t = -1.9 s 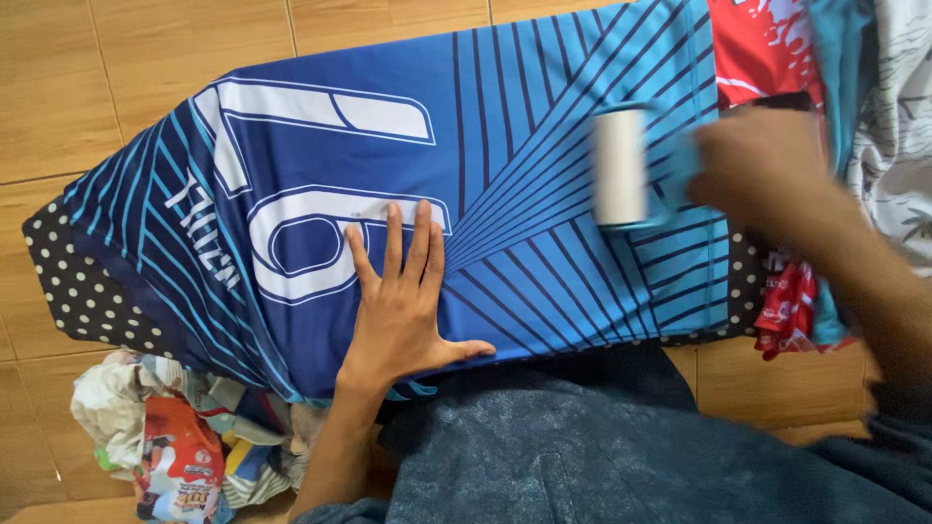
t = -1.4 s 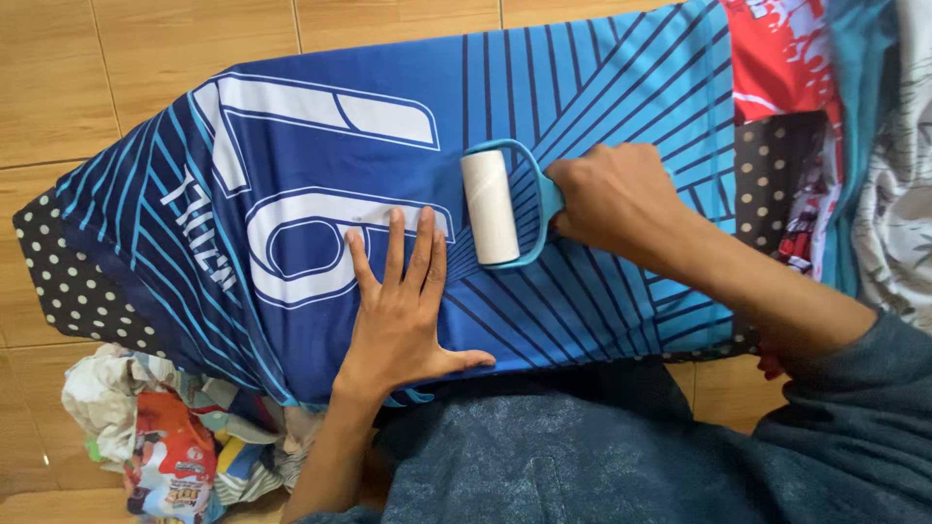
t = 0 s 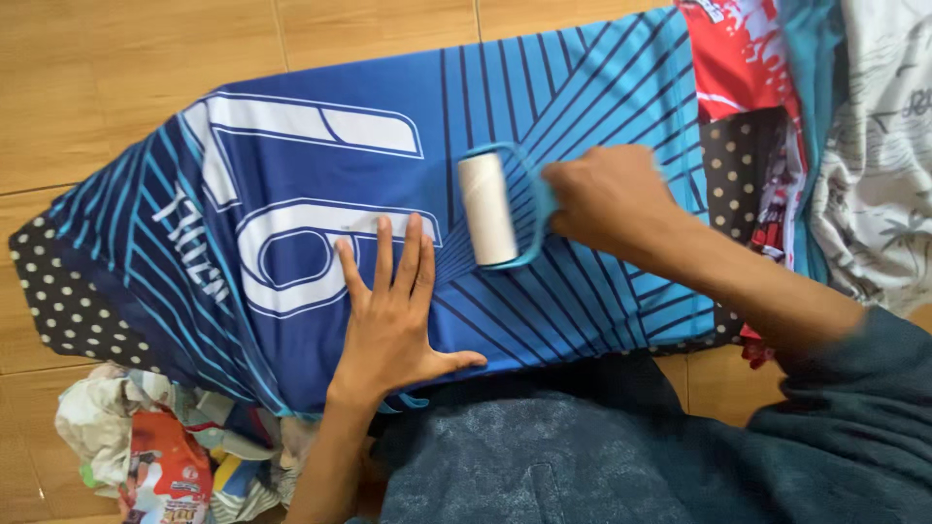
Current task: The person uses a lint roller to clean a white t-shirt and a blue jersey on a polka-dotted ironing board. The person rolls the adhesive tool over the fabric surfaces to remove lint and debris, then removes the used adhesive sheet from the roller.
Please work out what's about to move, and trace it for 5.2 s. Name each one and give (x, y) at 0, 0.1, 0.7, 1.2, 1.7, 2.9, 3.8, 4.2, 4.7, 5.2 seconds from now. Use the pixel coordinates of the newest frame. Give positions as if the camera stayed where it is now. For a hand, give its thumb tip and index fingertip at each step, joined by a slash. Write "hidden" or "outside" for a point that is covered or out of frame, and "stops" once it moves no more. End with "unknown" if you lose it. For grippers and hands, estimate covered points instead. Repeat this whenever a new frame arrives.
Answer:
lint roller with teal handle: (504, 207) (503, 205) (532, 223) (299, 261) (422, 198) (516, 112) (554, 185) (552, 185) (557, 211) (540, 237)
blue jersey with number 97: (419, 221) (419, 221) (419, 221) (419, 221) (419, 221) (391, 213) (381, 200) (373, 195) (355, 197) (355, 197)
left hand: (485, 365)/(422, 233) (485, 365)/(421, 234) (513, 356)/(507, 287) (534, 361)/(529, 288) (209, 342)/(173, 338) (183, 203)/(107, 163) (226, 270)/(148, 242) (224, 266)/(142, 237) (305, 285)/(225, 244) (368, 296)/(298, 246)
right hand: (563, 214)/(568, 192) (550, 205)/(559, 190) (582, 269)/(604, 222) (331, 288)/(353, 242) (454, 256)/(462, 203) (546, 145)/(560, 126) (580, 206)/(593, 190) (590, 208)/(598, 182) (595, 233)/(605, 203) (592, 254)/(591, 229)

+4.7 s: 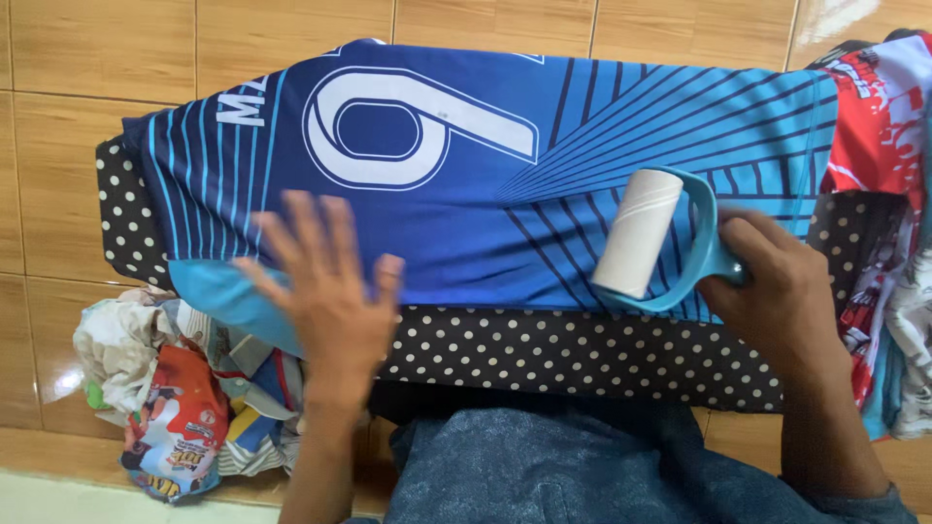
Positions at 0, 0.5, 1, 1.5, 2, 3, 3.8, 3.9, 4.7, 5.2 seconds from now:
lint roller with teal handle: (657, 242) (626, 263) (681, 246) (806, 267) (655, 251) (743, 248) (728, 232) (685, 225) (292, 209) (335, 227)
left hand: (396, 256)/(331, 198) (452, 282)/(399, 217) (599, 361)/(605, 326) (606, 358)/(620, 322) (627, 370)/(647, 331) (632, 380)/(660, 356) (622, 364)/(657, 339) (610, 362)/(633, 313) (614, 351)/(634, 296) (622, 355)/(635, 292)
right hand: (692, 272)/(713, 245) (676, 291)/(683, 267) (737, 275)/(742, 252) (825, 320)/(826, 279) (706, 280)/(702, 247) (797, 275)/(814, 259) (762, 289)/(800, 244) (713, 294)/(750, 243) (324, 239)/(353, 198) (358, 257)/(403, 219)

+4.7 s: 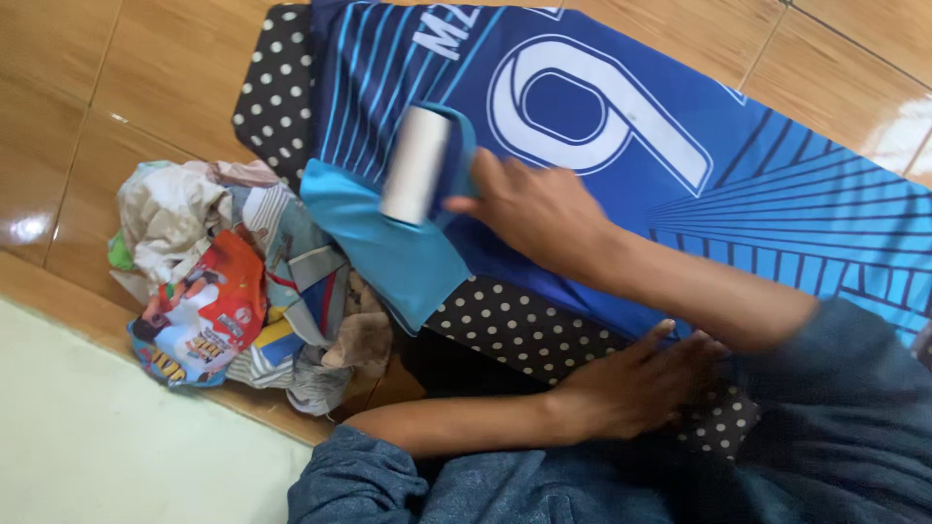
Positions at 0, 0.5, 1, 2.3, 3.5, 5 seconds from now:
lint roller with teal handle: (431, 167) (478, 203) (453, 217) (299, 98) (313, 194) (794, 383)
blue jersey with number 97: (612, 189) (612, 189) (612, 189) (612, 189) (612, 189) (600, 208)
left hand: (675, 414)/(714, 368) (683, 420)/(720, 366) (567, 325)/(563, 289) (480, 263)/(465, 216) (584, 309)/(587, 257) (395, 296)/(433, 249)
right hand: (453, 210)/(492, 178) (496, 242)/(545, 219) (481, 262)/(526, 235) (323, 133)/(360, 79) (347, 236)/(387, 214) (782, 433)/(821, 396)

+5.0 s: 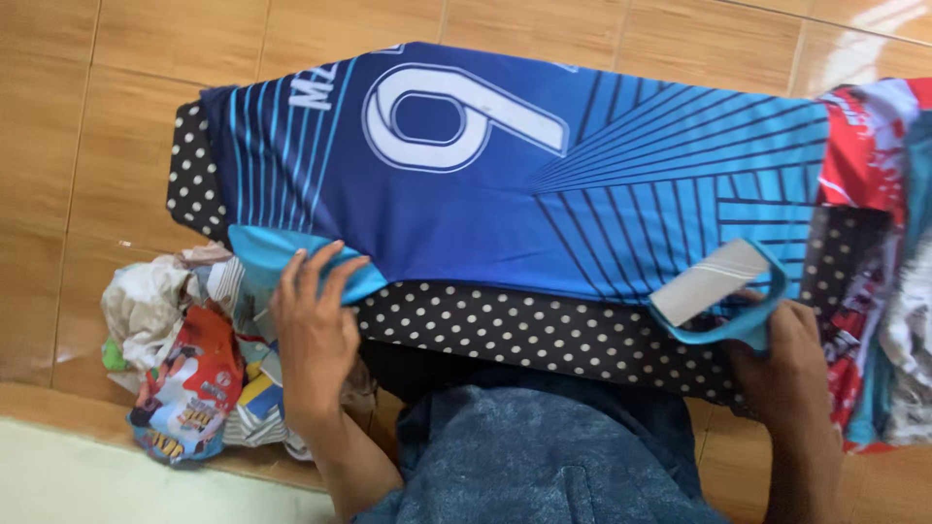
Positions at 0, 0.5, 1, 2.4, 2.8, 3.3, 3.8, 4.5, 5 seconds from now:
lint roller with teal handle: (721, 294) (733, 331) (795, 332) (805, 168) (724, 244) (705, 339) (704, 250) (715, 243) (729, 240)
blue jersey with number 97: (507, 189) (509, 204) (516, 199) (530, 169) (529, 173) (535, 197) (537, 207) (534, 199) (530, 188)
left hand: (339, 310)/(360, 259) (305, 343)/(343, 298) (275, 272)/(281, 229) (290, 179)/(208, 135) (342, 207)/(302, 162) (342, 271)/(322, 225) (375, 191)/(377, 157) (401, 167)/(365, 108) (463, 226)/(452, 177)
right hand: (727, 342)/(744, 297) (755, 384)/(769, 351) (821, 377)/(812, 331) (807, 214)/(830, 196) (739, 291)/(748, 247) (746, 375)/(741, 320) (739, 288)/(750, 262) (756, 283)/(768, 271) (735, 271)/(744, 257)

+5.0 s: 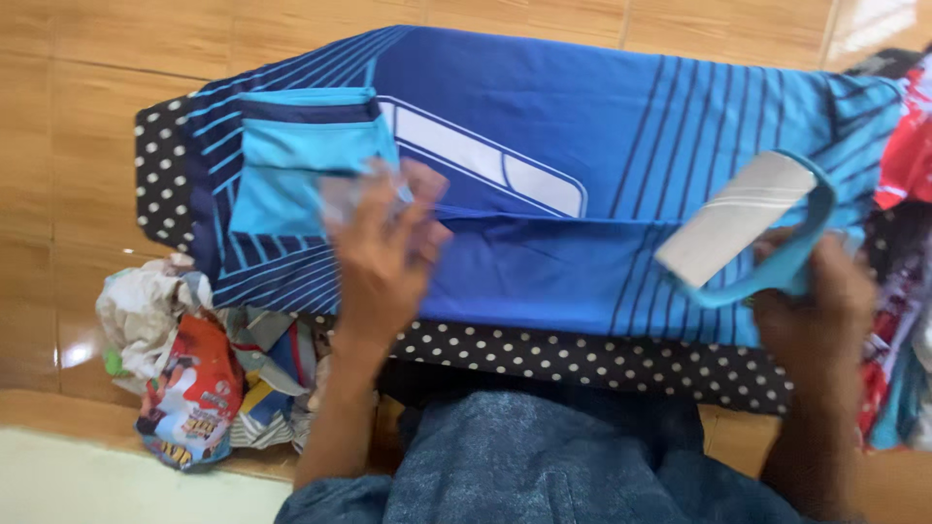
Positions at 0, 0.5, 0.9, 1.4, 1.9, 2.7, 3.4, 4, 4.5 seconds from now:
lint roller with teal handle: (751, 230) (581, 291) (584, 278) (553, 275) stops
left hand: (451, 228)/(436, 175) (577, 325)/(552, 232) (573, 315)/(560, 249) (554, 305)/(544, 241) (558, 306)/(546, 242) (557, 303)/(548, 250) (555, 307)/(546, 252) stops
right hand: (757, 264)/(768, 250) (608, 319)/(633, 243) (602, 300)/(626, 265) (556, 300)/(578, 270) (550, 300)/(570, 279) (549, 304)/(558, 285) (551, 295)/(554, 280) (547, 291)/(553, 279) (543, 290)/(552, 282)

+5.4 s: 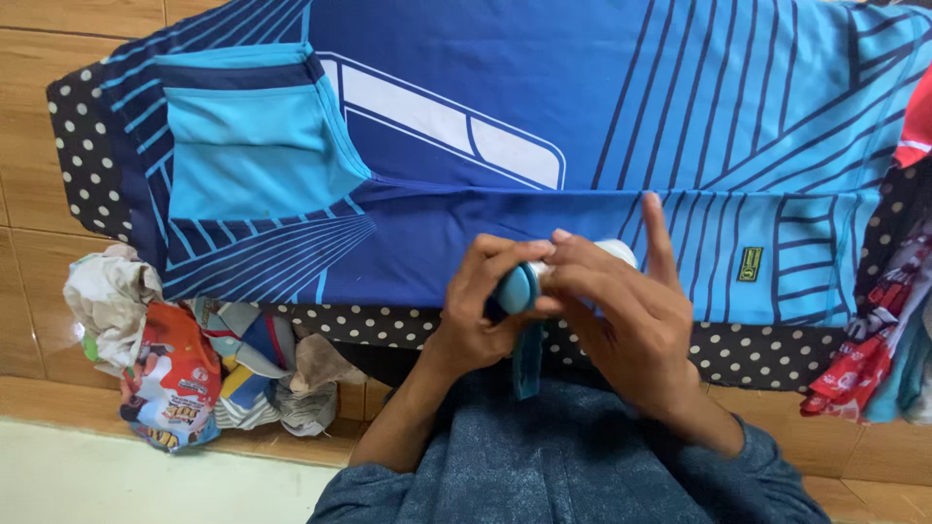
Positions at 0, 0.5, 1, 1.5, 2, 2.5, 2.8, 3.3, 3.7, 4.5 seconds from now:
lint roller with teal handle: (548, 281) (546, 294) (548, 299) (549, 292) (548, 293) (549, 289) (550, 288) (547, 287) (535, 303) (539, 301)
left hand: (559, 307)/(543, 247) (558, 315)/(551, 259) (568, 333)/(548, 263) (561, 322)/(543, 256) (560, 324)/(544, 260) (556, 312)/(543, 255) (554, 312)/(543, 254) (556, 315)/(539, 254) (558, 337)/(546, 258) (561, 332)/(548, 255)
right hand: (536, 298)/(550, 274) (547, 314)/(558, 292) (550, 331)/(564, 303) (540, 314)/(558, 305) (538, 310)/(558, 307) (538, 306)/(557, 294) (538, 307)/(557, 303) (536, 306)/(554, 295) (537, 327)/(556, 295) (532, 313)/(561, 294)

